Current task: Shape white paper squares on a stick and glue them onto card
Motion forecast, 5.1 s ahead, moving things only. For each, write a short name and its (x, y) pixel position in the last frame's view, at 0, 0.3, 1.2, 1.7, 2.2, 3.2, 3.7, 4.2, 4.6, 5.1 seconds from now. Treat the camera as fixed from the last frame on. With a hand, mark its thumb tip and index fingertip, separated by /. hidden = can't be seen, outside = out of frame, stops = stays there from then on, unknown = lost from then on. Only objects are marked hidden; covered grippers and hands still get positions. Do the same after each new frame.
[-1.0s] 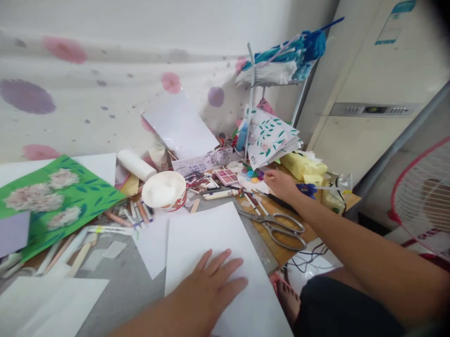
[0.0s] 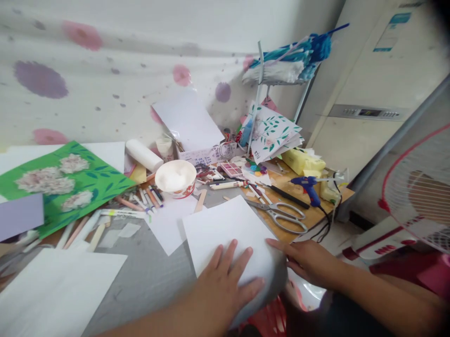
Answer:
blue hot glue gun: (307, 185) (307, 185) (308, 184) (309, 183) (322, 185) (260, 223) stops
left hand: (230, 302)/(263, 282) (250, 304)/(264, 280) unknown
right hand: (292, 259)/(269, 241) (284, 286)/(256, 244) (312, 195)/(313, 192) (307, 189)/(309, 186) (309, 190)/(307, 196) (257, 235)/(259, 244) (258, 235)/(260, 245) (255, 232)/(261, 242) (256, 235)/(257, 239) (255, 235)/(259, 242)

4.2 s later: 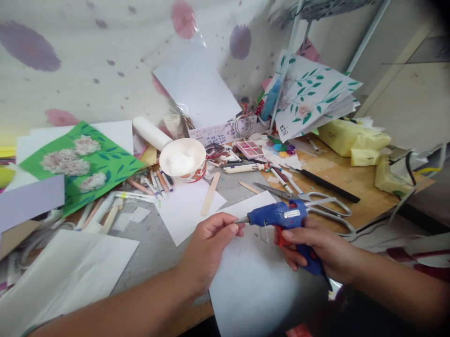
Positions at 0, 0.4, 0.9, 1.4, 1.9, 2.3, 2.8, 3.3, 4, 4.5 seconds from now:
blue hot glue gun: (285, 219) (287, 221) (286, 221) (288, 224) (292, 229) (290, 221) (291, 222) (287, 230) (287, 234) (289, 220)
left hand: (238, 225)/(241, 228) (238, 231)/(239, 236) (241, 231)/(240, 237) (242, 232)/(242, 251) (243, 229)/(245, 251) (243, 227)/(244, 230) (244, 239)/(236, 253) (255, 263)/(258, 280) (252, 266)/(236, 285) (242, 299)/(216, 318)
right hand: (281, 235)/(288, 246) (282, 238)/(282, 241) (281, 238)/(285, 245) (278, 243)/(280, 246) (276, 248)/(277, 247) (280, 239)/(278, 243) (286, 242)/(289, 248) (295, 242)/(286, 251) (293, 248)/(288, 251) (297, 232)/(292, 237)

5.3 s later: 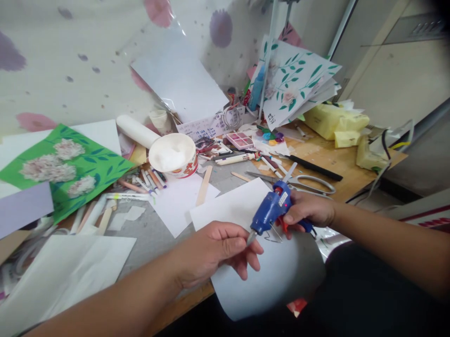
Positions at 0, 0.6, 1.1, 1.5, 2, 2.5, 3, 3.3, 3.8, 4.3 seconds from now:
blue hot glue gun: (273, 208) (272, 210) (272, 209) (272, 211) (272, 212) (272, 203) (266, 192) (255, 194) (234, 207) (247, 205)
left hand: (252, 241)/(257, 257) (246, 251)/(235, 263) (247, 249)/(251, 262) (245, 255)/(251, 265) (241, 259)/(248, 266) outside (266, 269)/(267, 253) (278, 240)/(273, 216) (265, 237)/(260, 238) (268, 240)/(269, 238)
right hand: (286, 225)/(282, 224) (286, 229)/(282, 227) (283, 229)/(280, 226) (280, 231)/(278, 225) (281, 231)/(283, 228) (282, 222)/(280, 223) (268, 209)/(266, 211) (261, 213)/(256, 213) (272, 218)/(270, 223) (259, 210)/(252, 196)

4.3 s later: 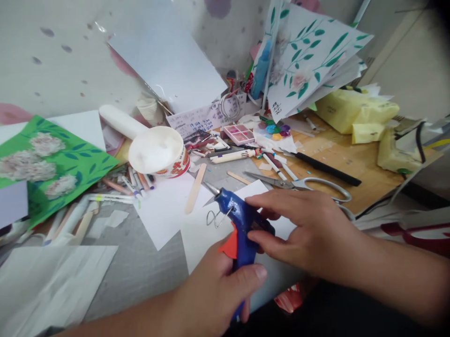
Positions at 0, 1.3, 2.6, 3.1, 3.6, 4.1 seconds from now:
blue hot glue gun: (240, 221) (242, 227) (249, 235) (261, 262) (274, 296) (281, 283)
left hand: (264, 271)/(266, 262) (265, 267)/(263, 278) (270, 287)/(262, 291) (267, 317)/(280, 303) outside/(317, 324) (273, 331)/(285, 305)
right hand: (254, 229)/(246, 211) (244, 222)/(251, 220) (246, 229)/(252, 227) (257, 243)/(245, 214) (261, 265)/(240, 235) (269, 249)/(269, 235)

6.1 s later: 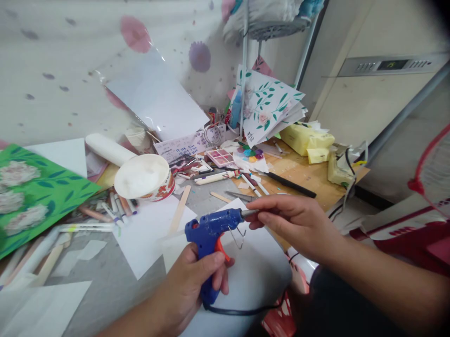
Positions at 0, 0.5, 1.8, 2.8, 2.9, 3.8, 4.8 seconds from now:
blue hot glue gun: (209, 233) (208, 242) (206, 243) (207, 240) (208, 240) (209, 242) (212, 250)
left hand: (225, 251)/(218, 272) (228, 263)/(222, 297) (227, 258)/(223, 308) (224, 257)/(216, 302) (225, 259)/(217, 307) (228, 261)/(220, 303) (236, 273)/(230, 301)
right hand: (257, 216)/(247, 212) (263, 216)/(253, 219) (261, 216)/(249, 218) (252, 222)/(258, 217) (252, 225)/(261, 219) (255, 225)/(265, 220) (243, 248)/(236, 247)

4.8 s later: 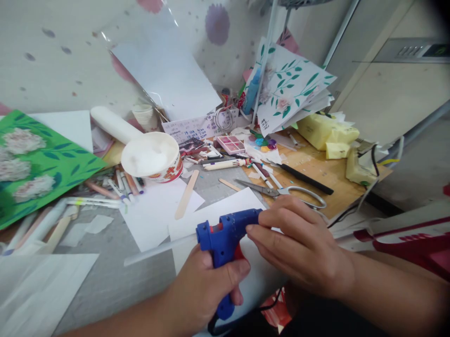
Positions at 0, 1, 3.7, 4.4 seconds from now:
blue hot glue gun: (224, 237) (234, 254) (230, 244) (222, 230)
left hand: (248, 262)/(239, 289) (251, 273)/(250, 266) (250, 265)/(239, 290) (243, 251)/(234, 282)
right hand: (260, 238)/(252, 237) (259, 248)/(249, 237) (255, 250)/(248, 256) (270, 257)/(275, 259)

